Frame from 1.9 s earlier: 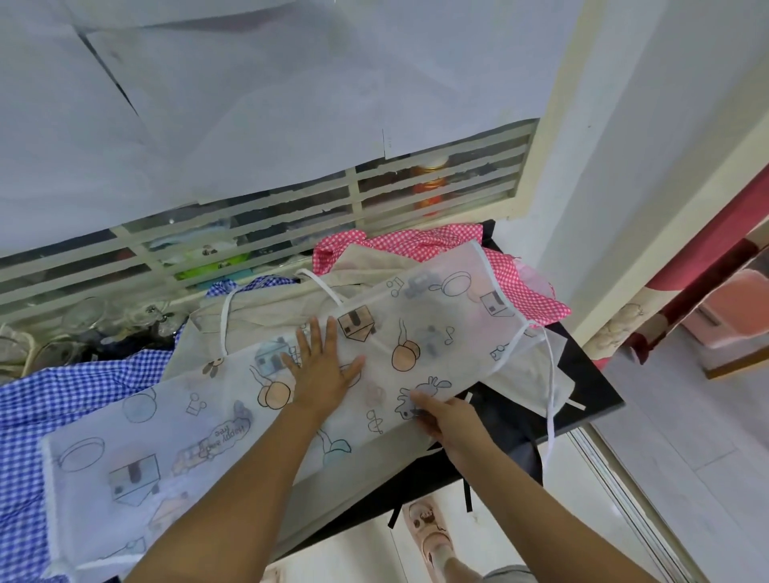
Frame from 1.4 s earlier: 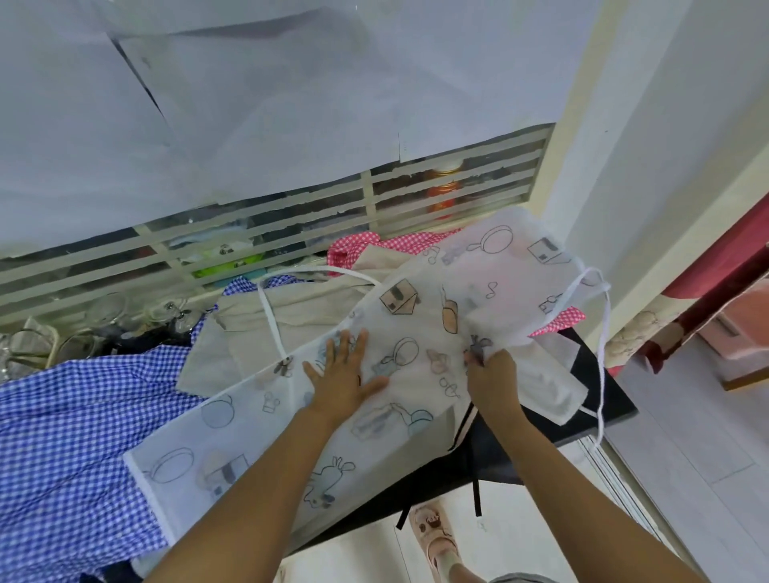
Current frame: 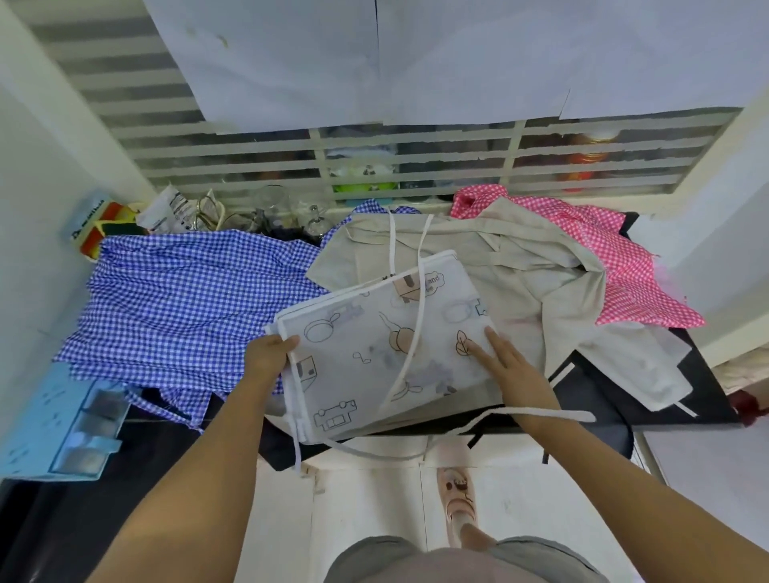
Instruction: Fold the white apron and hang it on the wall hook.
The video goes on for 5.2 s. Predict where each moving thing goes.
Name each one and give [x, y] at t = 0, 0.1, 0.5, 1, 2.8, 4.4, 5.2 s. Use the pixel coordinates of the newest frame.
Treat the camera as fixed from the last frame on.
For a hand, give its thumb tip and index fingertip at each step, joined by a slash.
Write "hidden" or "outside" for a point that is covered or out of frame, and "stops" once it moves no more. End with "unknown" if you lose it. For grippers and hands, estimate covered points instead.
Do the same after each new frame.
white patterned apron: [384, 346] [385, 348] [380, 346] [379, 347] [449, 313] [504, 325] [481, 320]
left hand: [295, 339]/[289, 355] [295, 341]/[286, 357] [282, 332]/[279, 349] [293, 325]/[262, 320] [394, 291]/[381, 307] [472, 339]/[478, 323] [441, 300]/[422, 333]
right hand: [516, 381]/[470, 335] [519, 390]/[467, 346] [478, 367]/[473, 343] [449, 332]/[453, 335] [447, 383]/[461, 322] [553, 362]/[546, 360] [539, 336]/[539, 342]

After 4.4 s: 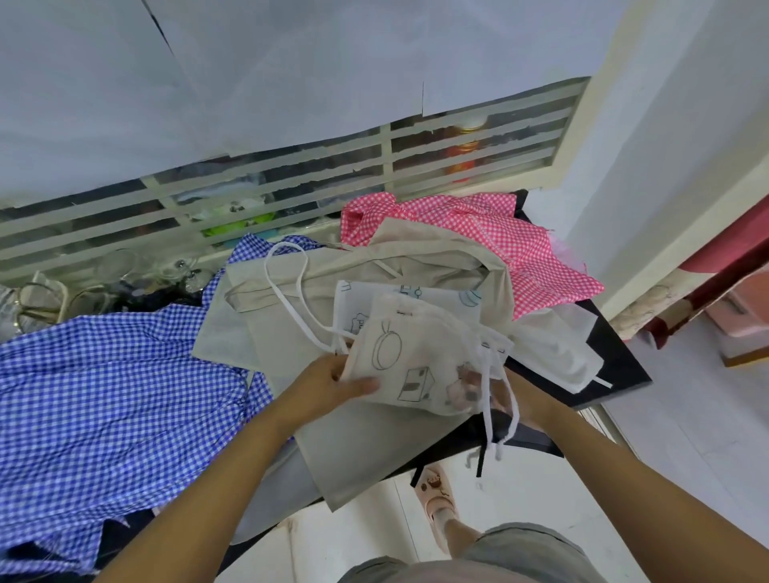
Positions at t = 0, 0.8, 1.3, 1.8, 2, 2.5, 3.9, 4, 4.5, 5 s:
white patterned apron: [415, 351] [393, 348] [380, 346] [385, 347] [383, 348] [388, 351] [385, 346] [385, 347] [382, 351] [349, 336]
left hand: [380, 383]/[383, 363] [346, 338]/[334, 380] [394, 355]/[385, 306] [414, 367]/[391, 313] [411, 365]/[388, 313] [412, 366]/[389, 313] [398, 329]/[393, 313] [421, 346]/[407, 317] [466, 390]/[409, 342] [377, 408]/[381, 343]
right hand: [472, 374]/[467, 370] [455, 347]/[454, 357] [445, 345]/[439, 349] [415, 376]/[432, 366] [441, 362]/[437, 366] [620, 201]/[602, 246] [406, 344]/[409, 348] [415, 353]/[413, 354] [439, 345]/[426, 336] [435, 369]/[400, 344]

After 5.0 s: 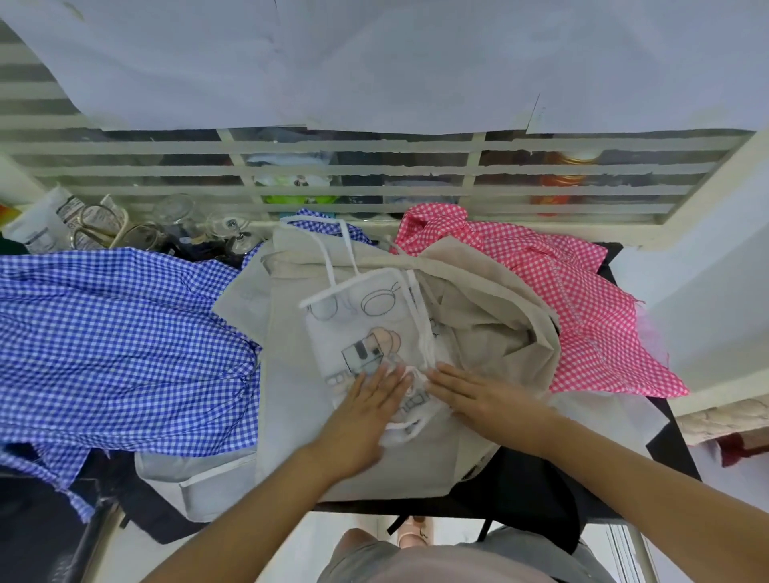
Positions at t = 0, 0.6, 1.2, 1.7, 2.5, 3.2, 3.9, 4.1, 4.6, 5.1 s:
white patterned apron: [373, 349] [361, 345] [357, 343] [359, 347] [379, 375] [380, 379] [383, 365] [382, 360] [382, 359] [383, 365]
left hand: [378, 434]/[403, 367] [361, 434]/[369, 371] [358, 388]/[367, 367] [339, 429]/[368, 373] [361, 408]/[359, 411] [356, 381]/[347, 395] [383, 398]/[369, 376] [367, 384]/[367, 365] [365, 352]/[331, 351] [366, 359]/[343, 377]
right hand: [454, 415]/[423, 376] [411, 421]/[377, 375] [386, 394]/[374, 361] [426, 404]/[377, 369] [411, 393]/[399, 387] [411, 375]/[419, 364] [410, 384]/[388, 364] [406, 370]/[398, 367] [396, 346]/[421, 337] [401, 349]/[418, 328]

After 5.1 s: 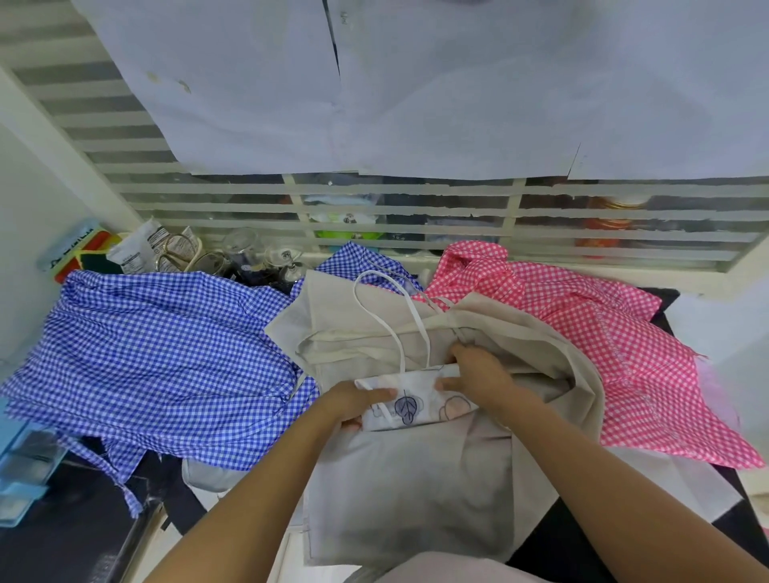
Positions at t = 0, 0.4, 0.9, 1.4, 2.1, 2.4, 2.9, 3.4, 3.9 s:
white patterned apron: [415, 398] [417, 391] [442, 306] [461, 310] [424, 312] [446, 281] [465, 271] [466, 247] [468, 237]
left hand: [398, 390]/[375, 406] [396, 380]/[375, 360] [431, 289]/[394, 276] [470, 333]/[465, 316] [449, 300]/[441, 306] [470, 267]/[465, 266] [475, 237]/[439, 230] [499, 231]/[480, 233] [455, 173]/[463, 207]
right hand: [434, 383]/[452, 363] [416, 391]/[406, 315] [439, 279]/[430, 267] [465, 268]/[451, 259] [413, 307]/[403, 291] [442, 293]/[426, 267] [460, 270]/[446, 260] [468, 239]/[481, 243] [451, 256]/[497, 193]

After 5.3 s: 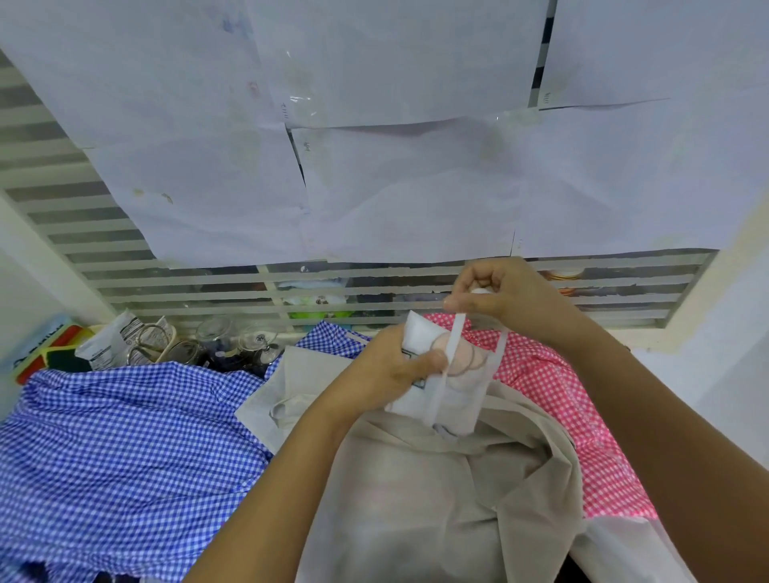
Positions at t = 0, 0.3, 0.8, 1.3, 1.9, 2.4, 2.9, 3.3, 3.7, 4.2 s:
white patterned apron: [445, 376] [393, 320] [370, 308] [361, 301] [339, 290] [360, 294] [417, 344] [405, 334] [393, 330] [397, 335]
left hand: [450, 352]/[448, 347] [384, 293]/[404, 306] [362, 290]/[378, 301] [357, 293]/[368, 290] [283, 275]/[336, 265] [349, 269]/[351, 277] [441, 348]/[413, 316] [404, 335]/[384, 309] [390, 321]/[377, 308] [394, 328]/[397, 305]
right hand: [439, 303]/[449, 306] [462, 299]/[471, 343] [432, 348]/[434, 364] [496, 305]/[489, 313] [467, 288]/[443, 266] [401, 354]/[408, 374] [425, 321]/[423, 332] [439, 329]/[440, 324] [443, 323]/[430, 318] [444, 325]/[432, 315]

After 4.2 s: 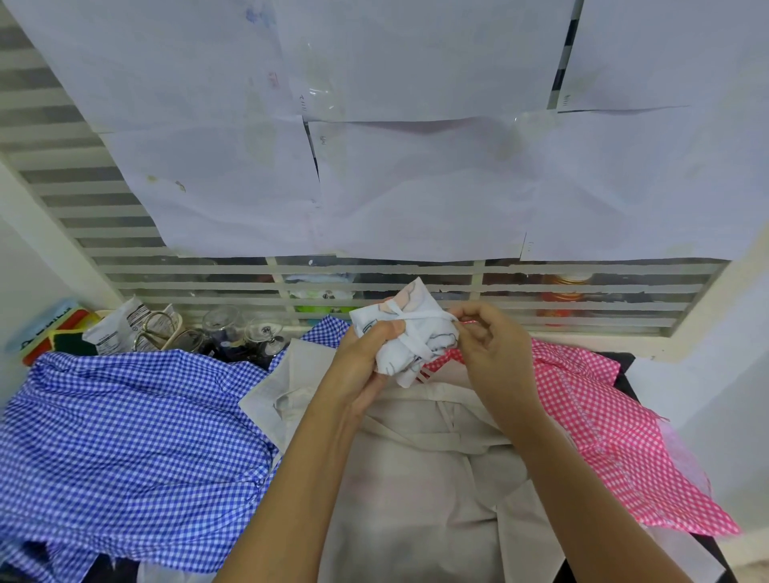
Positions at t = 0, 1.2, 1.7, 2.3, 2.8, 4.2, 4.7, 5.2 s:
white patterned apron: [406, 332] [381, 404] [356, 394] [325, 397] [103, 375] hidden hidden hidden
left hand: [404, 324]/[407, 302] [391, 408]/[403, 386] [358, 407]/[383, 383] [332, 402]/[348, 383] [124, 359]/[138, 335] unknown
right hand: [453, 324]/[443, 313] [424, 389]/[411, 382] [407, 364]/[388, 353] [353, 370]/[340, 349] [125, 307]/[100, 321] unknown

